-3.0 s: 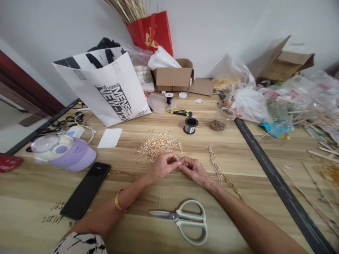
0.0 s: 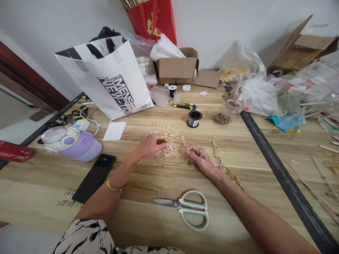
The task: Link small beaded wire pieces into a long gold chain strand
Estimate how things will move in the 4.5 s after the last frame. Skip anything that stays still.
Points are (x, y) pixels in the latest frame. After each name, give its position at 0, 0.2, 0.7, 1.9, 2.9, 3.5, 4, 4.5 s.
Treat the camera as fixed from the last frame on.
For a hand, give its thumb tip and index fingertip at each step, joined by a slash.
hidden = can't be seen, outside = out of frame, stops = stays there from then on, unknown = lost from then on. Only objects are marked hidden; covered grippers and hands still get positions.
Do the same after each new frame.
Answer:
left hand: (169, 145)/(169, 147) (168, 143)/(167, 146) (167, 141)/(164, 144) (166, 148)/(166, 151) (168, 144)/(168, 147) (163, 143)/(166, 143) (168, 142)/(168, 145) (164, 142)/(164, 141)

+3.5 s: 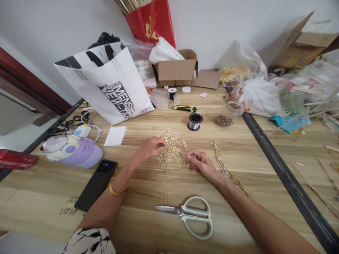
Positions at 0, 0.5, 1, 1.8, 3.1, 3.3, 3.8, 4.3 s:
left hand: (164, 148)/(167, 148) (169, 147)/(169, 150) (165, 147)/(165, 146) (165, 147)/(166, 148) (168, 152)/(168, 155) (170, 152)/(170, 155) (165, 148)/(166, 149) (165, 146)/(165, 147)

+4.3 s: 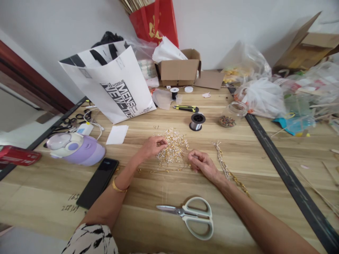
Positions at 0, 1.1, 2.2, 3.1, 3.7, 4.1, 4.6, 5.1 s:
left hand: (167, 146)/(167, 147) (164, 149)/(166, 150) (168, 149)/(168, 152) (171, 155)/(171, 157) (167, 147)/(169, 149) (169, 152)/(172, 153) (166, 158)/(169, 157) (169, 154)/(171, 157)

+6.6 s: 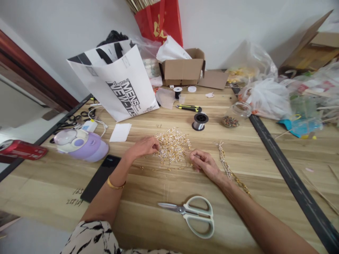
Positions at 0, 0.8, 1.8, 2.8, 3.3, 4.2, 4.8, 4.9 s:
left hand: (155, 150)/(158, 151) (163, 147)/(163, 148) (158, 148)/(159, 150) (166, 147)/(164, 147) (164, 145)/(164, 148) (150, 133)/(149, 138) (158, 144)/(159, 146) (163, 148)/(164, 150)

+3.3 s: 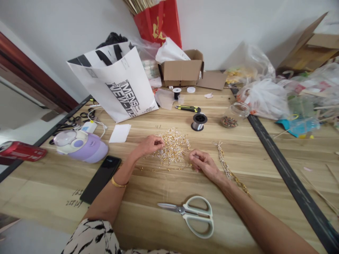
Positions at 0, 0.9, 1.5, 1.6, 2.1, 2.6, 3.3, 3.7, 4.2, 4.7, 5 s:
small beaded wire piece: hidden hidden hidden hidden hidden (166, 147) (171, 145) (175, 148) (181, 153) (179, 151) (182, 152)
left hand: (163, 146)/(163, 149) (149, 134)/(148, 138) (158, 145)/(159, 146) (162, 148)/(163, 150) (164, 151)/(164, 153) (167, 148)/(166, 150) (171, 147)/(172, 145) (175, 149)/(175, 150) (180, 156)/(181, 153) (180, 152)/(178, 153) (184, 153)/(181, 153)

